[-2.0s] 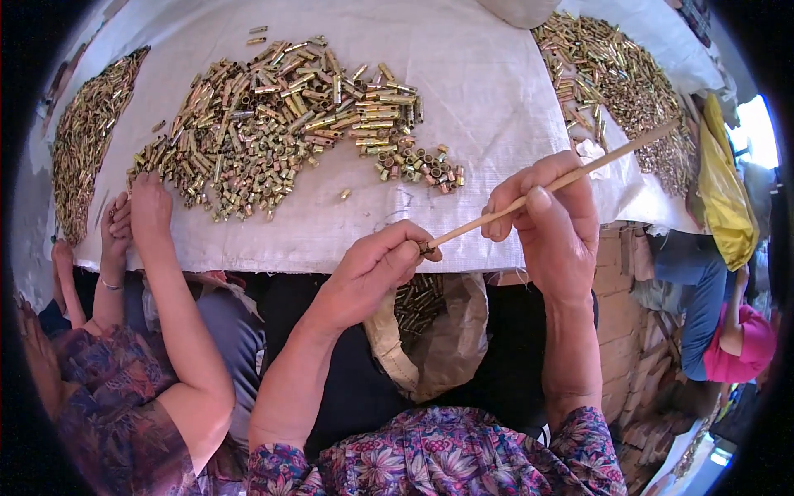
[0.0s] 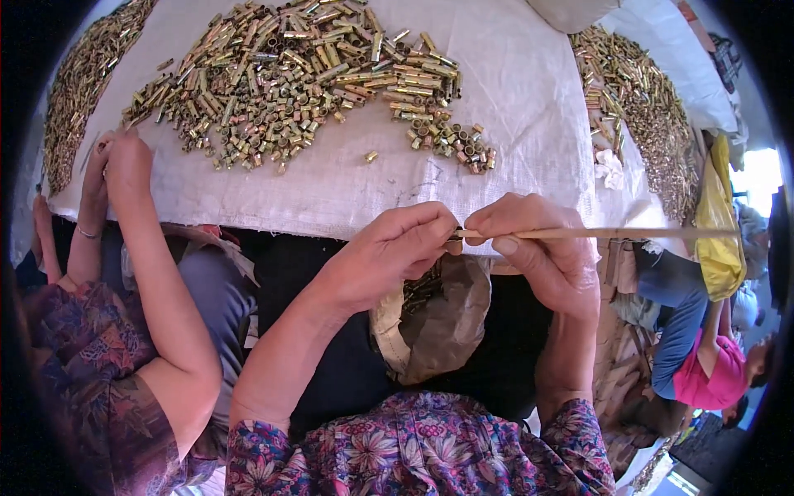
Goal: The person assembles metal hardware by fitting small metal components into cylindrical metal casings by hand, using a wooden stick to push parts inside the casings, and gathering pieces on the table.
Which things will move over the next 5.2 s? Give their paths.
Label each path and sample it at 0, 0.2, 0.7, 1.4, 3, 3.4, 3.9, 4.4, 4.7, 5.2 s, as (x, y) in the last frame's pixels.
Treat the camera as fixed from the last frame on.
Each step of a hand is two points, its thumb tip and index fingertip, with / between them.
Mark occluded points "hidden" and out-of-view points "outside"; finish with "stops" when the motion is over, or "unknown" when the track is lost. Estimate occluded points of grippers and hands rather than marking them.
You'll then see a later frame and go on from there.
thin wooden stick: (595, 233) (590, 293) (577, 222) (547, 294) (540, 157) stops
brass-colored cylindrical casing: (453, 241) (455, 245) (452, 222) (436, 211) (452, 257) (487, 237) (484, 206) (456, 233) (454, 250) (454, 260)
small metal insert: (370, 156) (370, 156) (370, 156) (370, 156) (370, 156) (385, 175) (407, 203) (433, 237) (435, 247) hidden
left hand: (448, 219)/(453, 248) (447, 219)/(454, 248) (439, 209)/(455, 216) (439, 206)/(446, 212) (437, 266)/(461, 255) (403, 210)/(413, 195) (366, 155)/(362, 144) (422, 231)/(426, 230) (429, 244)/(429, 243) (432, 253)/(429, 252)
right hand: (498, 241)/(487, 228) (486, 271)/(485, 248) (507, 221)/(489, 214) (467, 253)/(465, 233) (445, 269)/(440, 232) (515, 234)/(501, 219) (511, 206)/(501, 195) (486, 228)/(474, 226) (481, 243)/(469, 243) (480, 251)/(467, 254)

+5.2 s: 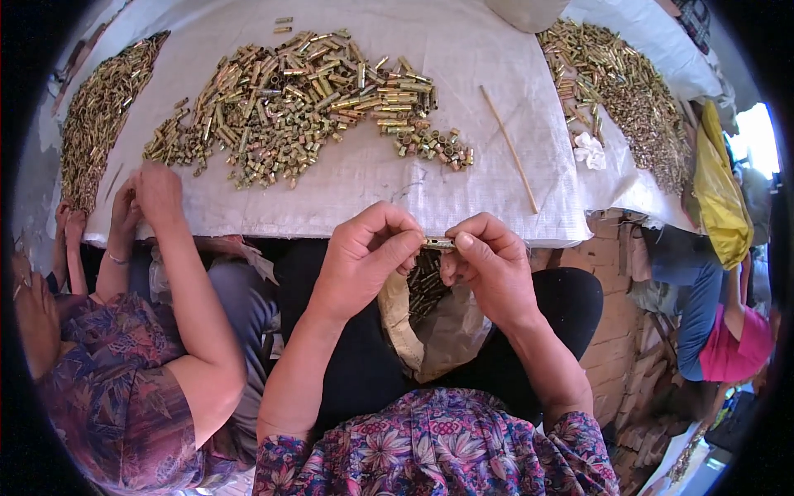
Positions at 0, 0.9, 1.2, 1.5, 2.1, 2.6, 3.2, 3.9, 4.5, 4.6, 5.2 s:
brass-colored cylindrical casing: (439, 243) (439, 255) (435, 257) (441, 256) (442, 288) (439, 292) hidden hidden hidden hidden hidden
bunch of brass-colored casings: (404, 104) (404, 104) (404, 104) (404, 104) (404, 104) (404, 104) (406, 102) (427, 134) (442, 143) (445, 147) (443, 155)
left hand: (417, 236)/(416, 236) (426, 247)/(419, 245) (419, 252)/(413, 247) (421, 255)/(420, 246) (429, 290)/(428, 276) (421, 299)/(422, 278) (386, 121)/(382, 107) (425, 161)/(416, 117) (443, 156)/(445, 126) (433, 164)/(443, 136) (441, 132)/(435, 97)
right hand: (463, 233)/(453, 239) (458, 246)/(449, 251) (452, 259)/(444, 256) (454, 270)/(454, 258) (456, 293)/(455, 282) (455, 292)/(449, 287) (421, 75)/(419, 72) (444, 112)/(436, 99) (387, 82)/(383, 70) (410, 90)/(403, 78) (469, 116)/(464, 106)

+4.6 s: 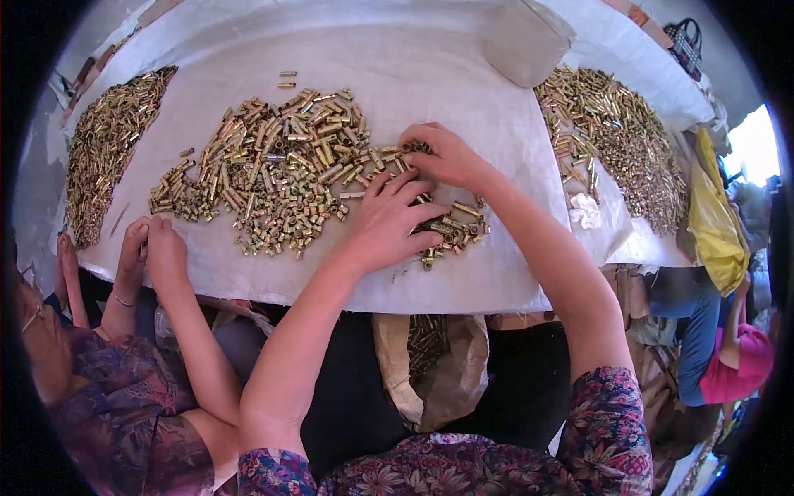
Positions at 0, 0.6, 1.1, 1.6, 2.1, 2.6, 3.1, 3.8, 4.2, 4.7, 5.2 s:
brass-colored cylindrical casing: hidden hidden hidden hidden hidden hidden hidden (443, 312) (439, 320) (440, 330) (441, 382)
brass-colored cylindrical casing: hidden (451, 172) (509, 162) (508, 170) (493, 173) (476, 175) (455, 179) (469, 302) (467, 313) (467, 320) (456, 363)
left hand: (433, 237)/(443, 209) (441, 203)/(435, 167) (404, 179)/(403, 165) (337, 206)/(334, 206) (333, 214)/(329, 209) (349, 217)/(337, 206) (342, 214)/(334, 210) (424, 322)/(435, 302) (420, 324)/(425, 313) (425, 334)/(425, 326) (431, 396)/(424, 379)
right hand: (412, 159)/(404, 146) (468, 188)/(463, 177) (515, 156)/(512, 158) (514, 157)/(509, 161) (407, 136)/(410, 127) (405, 141)/(409, 134) (451, 196)/(453, 192) (459, 316)/(463, 309) (458, 324)/(462, 318) (459, 331)/(463, 324) (451, 379)/(449, 368)

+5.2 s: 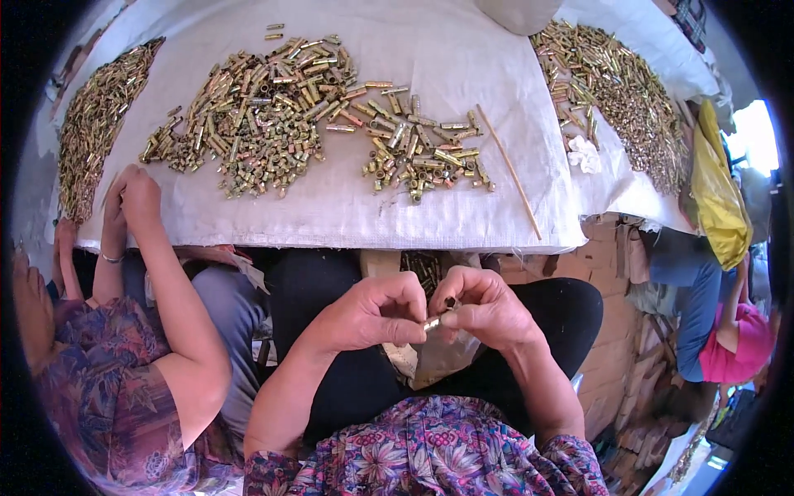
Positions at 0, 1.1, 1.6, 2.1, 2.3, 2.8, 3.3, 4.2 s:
brass-colored cylindrical casing: (450, 303) (441, 270) (426, 270) (429, 284) (430, 280) (427, 287) (427, 310) hidden
left hand: (422, 338)/(415, 319) (375, 226)/(376, 222) (408, 272)/(412, 264) (414, 285)/(416, 273) (417, 286)/(417, 268) (418, 290)/(412, 276) (418, 324)/(413, 299) (363, 179)/(361, 172)
right hand: (444, 320)/(443, 307) (454, 269)/(446, 264) (444, 270)/(438, 264) (446, 283)/(442, 276) (445, 283)/(442, 275) (441, 286)/(438, 285) (439, 308)/(432, 308) (470, 169)/(470, 159)

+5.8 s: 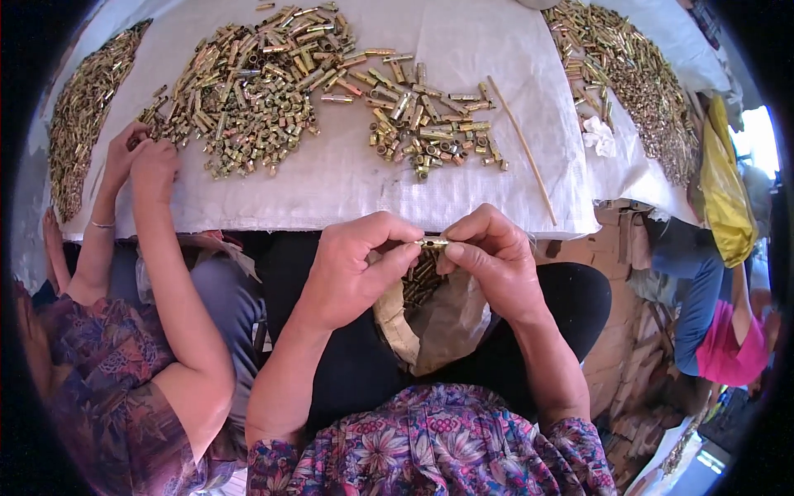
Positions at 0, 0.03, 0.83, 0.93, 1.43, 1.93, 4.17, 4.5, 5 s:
brass-colored cylindrical casing: (434, 243) (434, 244) (441, 288) (443, 302) (443, 311) hidden hidden hidden hidden
left hand: (412, 248)/(412, 239) (411, 250)/(411, 240) (427, 295)/(426, 278) (436, 317)/(433, 297) (414, 295)/(414, 277) (386, 162)/(374, 150) (415, 225)/(417, 229) stops
right hand: (451, 246)/(455, 242) (451, 247)/(456, 244) (459, 276)/(462, 275) (460, 297)/(460, 292) (461, 302)/(455, 295) (443, 139)/(440, 125) (456, 245)/(459, 240) stops

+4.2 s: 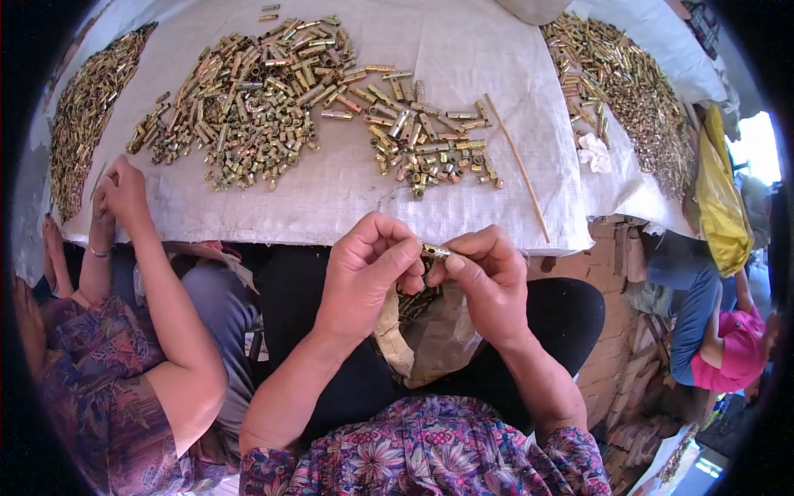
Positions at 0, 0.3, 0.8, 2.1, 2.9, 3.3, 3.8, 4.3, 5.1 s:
brass-colored cylindrical casing: (435, 252) (435, 253) (439, 258) (429, 259) (434, 259) (430, 258) (431, 271) (430, 265) (432, 278)
left hand: (410, 241)/(412, 245) (407, 242)/(409, 246) (412, 245)/(414, 249) (409, 245)/(409, 251) (410, 249)/(414, 249) (411, 251)/(414, 250) (412, 264)/(413, 266) (415, 259)/(412, 262) (415, 271)/(412, 277)
right hand: (451, 260)/(454, 256) (454, 260)/(456, 257) (453, 263)/(455, 260) (441, 272)/(446, 267) (457, 251)/(447, 255) (445, 260)/(431, 256) (448, 264)/(431, 266) (441, 269)/(432, 260) (448, 269)/(434, 269)

